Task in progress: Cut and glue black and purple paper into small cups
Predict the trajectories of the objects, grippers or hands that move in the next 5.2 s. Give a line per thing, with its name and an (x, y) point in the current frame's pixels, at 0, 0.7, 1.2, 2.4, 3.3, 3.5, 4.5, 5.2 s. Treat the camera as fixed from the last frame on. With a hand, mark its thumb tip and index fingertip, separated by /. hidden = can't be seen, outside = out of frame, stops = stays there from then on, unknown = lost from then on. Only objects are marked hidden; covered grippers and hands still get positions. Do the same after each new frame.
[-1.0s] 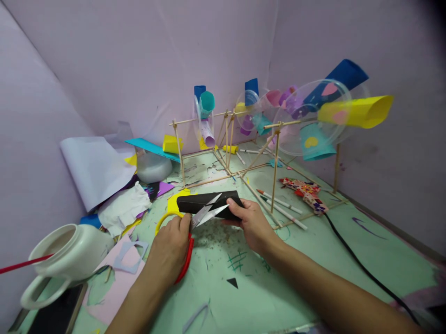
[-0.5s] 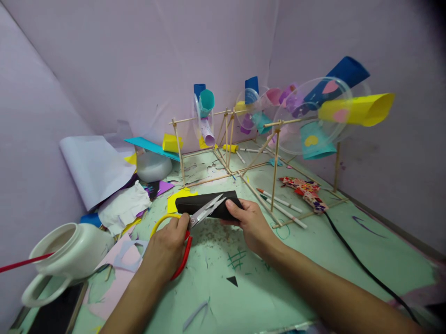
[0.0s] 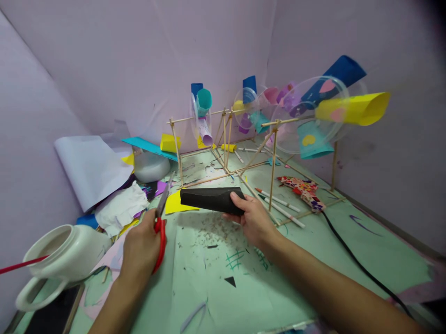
red and yellow handled scissors: (158, 223) (171, 225) (169, 222) (169, 220) (187, 229) (185, 230) (191, 231) (190, 232)
black paper tube: (212, 199) (223, 195) (212, 216) (196, 227) (224, 196) (225, 193) stops
left hand: (165, 221)/(164, 217) (166, 231)/(173, 216) (187, 224)/(180, 219) (194, 222)/(186, 215) (185, 238)/(189, 215) (180, 241)/(185, 220) (185, 242)/(188, 232) (181, 244)/(188, 237)
right hand: (229, 193)/(226, 196) (237, 187)/(240, 187) (224, 198)/(227, 192) (206, 225)/(202, 212) (222, 197)/(215, 195) (222, 196)/(218, 191) stops

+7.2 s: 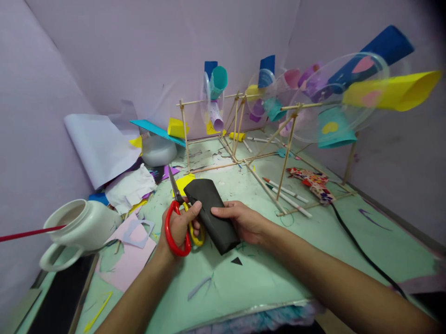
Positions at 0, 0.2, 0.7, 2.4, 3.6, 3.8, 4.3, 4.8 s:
red and yellow handled scissors: (179, 205) (180, 205) (176, 202) hidden (168, 199) (160, 195) (163, 194) (166, 197)
black paper tube: (212, 214) (212, 216) (213, 215) (200, 197) (214, 190) (207, 197) (196, 208) (201, 206)
left hand: (204, 203)/(196, 210) (204, 202)/(197, 209) (194, 194)/(192, 209) unknown
right hand: (211, 212)/(206, 215) (211, 212)/(203, 216) (215, 213)/(210, 216) (219, 210)/(215, 194) (220, 203)/(221, 200) (216, 212)/(215, 202) (217, 217)/(211, 201) (218, 215)/(209, 200)

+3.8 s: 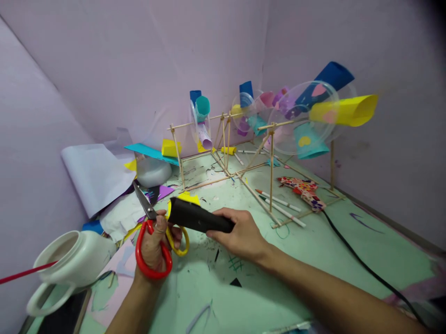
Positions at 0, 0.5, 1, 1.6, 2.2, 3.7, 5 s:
red and yellow handled scissors: (153, 221) (156, 218) (159, 222) (179, 231) (185, 238) (171, 232) (149, 221)
black paper tube: (199, 217) (190, 229) (194, 227) (228, 184) (214, 197) (191, 232) (199, 224)
left hand: (169, 215)/(166, 214) (170, 219)/(168, 215) (175, 218)/(168, 216) (183, 242)/(189, 219) (189, 256)/(196, 224) (188, 241)/(184, 226) (171, 231)/(164, 215)
right hand: (209, 233)/(208, 222) (211, 238)/(204, 221) (211, 235)/(202, 220) (232, 193)/(229, 188) (221, 211)/(220, 195) (200, 231)/(198, 231) (213, 240)/(207, 209)

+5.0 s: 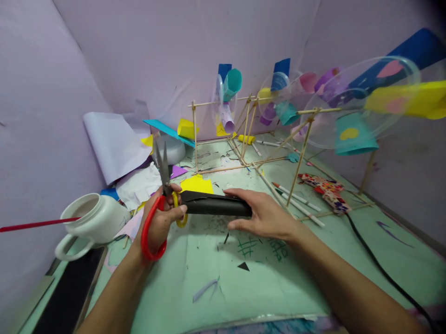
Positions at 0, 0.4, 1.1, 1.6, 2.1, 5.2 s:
red and yellow handled scissors: (167, 194) (162, 193) (175, 202) stops
black paper tube: (215, 204) (226, 178) (242, 164) (226, 181) (221, 187) (194, 200)
small yellow paper cup: (246, 139) (246, 139) (246, 139) (246, 139) (246, 139) (253, 167)
left hand: (187, 207)/(180, 190) (178, 193)/(175, 188) (183, 208)/(181, 201) (182, 210)/(176, 202) (181, 209)/(172, 197) (199, 202)/(197, 192)
right hand: (228, 222)/(223, 192) (238, 189)/(234, 185) (253, 172)/(248, 176) (234, 187)/(231, 188) (228, 192)/(225, 192) (260, 168)/(257, 159)

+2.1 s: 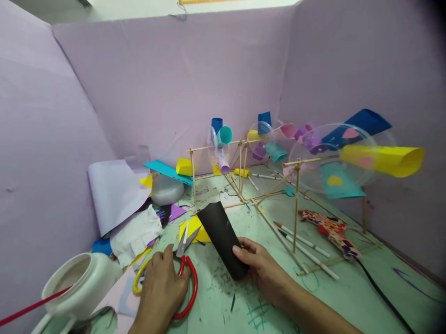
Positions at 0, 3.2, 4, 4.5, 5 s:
black paper tube: (223, 238) (195, 255) (219, 249) (225, 247) (232, 258)
small yellow paper cup: (242, 173) (253, 210) (227, 273) stops
left hand: (181, 263)/(171, 246) (200, 260)/(198, 243) (219, 261)/(217, 250) (233, 279)/(224, 251) unknown
right hand: (231, 247)/(228, 243) (260, 216)/(256, 204) (227, 263)/(224, 253) (227, 260)/(226, 252) (242, 238)/(243, 233)

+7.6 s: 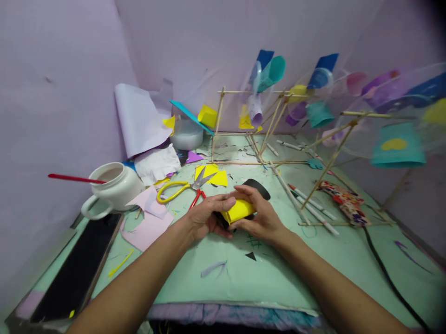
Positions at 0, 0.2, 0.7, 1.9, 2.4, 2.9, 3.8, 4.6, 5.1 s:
red and yellow handled scissors: (192, 186) (192, 186) (192, 186) (194, 187) (180, 165) (198, 184) (216, 195) stops
black paper tube: (245, 197) (252, 193) (247, 177) (248, 176) (254, 169) (262, 161) (255, 163) (252, 165) (251, 166)
small yellow paper cup: (238, 211) (237, 214) (242, 202) (257, 202) (265, 196) (273, 188) (274, 190) stops
left hand: (237, 201)/(242, 199) (240, 214)/(243, 196) (254, 210)/(237, 179) (194, 196)/(190, 195) (181, 170)/(183, 165) (209, 193)/(207, 180) (219, 203)/(223, 186) (217, 202)/(227, 187) (210, 205)/(224, 196)
right hand: (228, 228)/(233, 189) (228, 235)/(229, 190) (254, 202)/(240, 182) (251, 197)/(248, 189) (258, 190)/(257, 184) (266, 184)/(264, 178) (265, 189)/(260, 177) (265, 191)/(260, 181) (263, 191)/(259, 182)

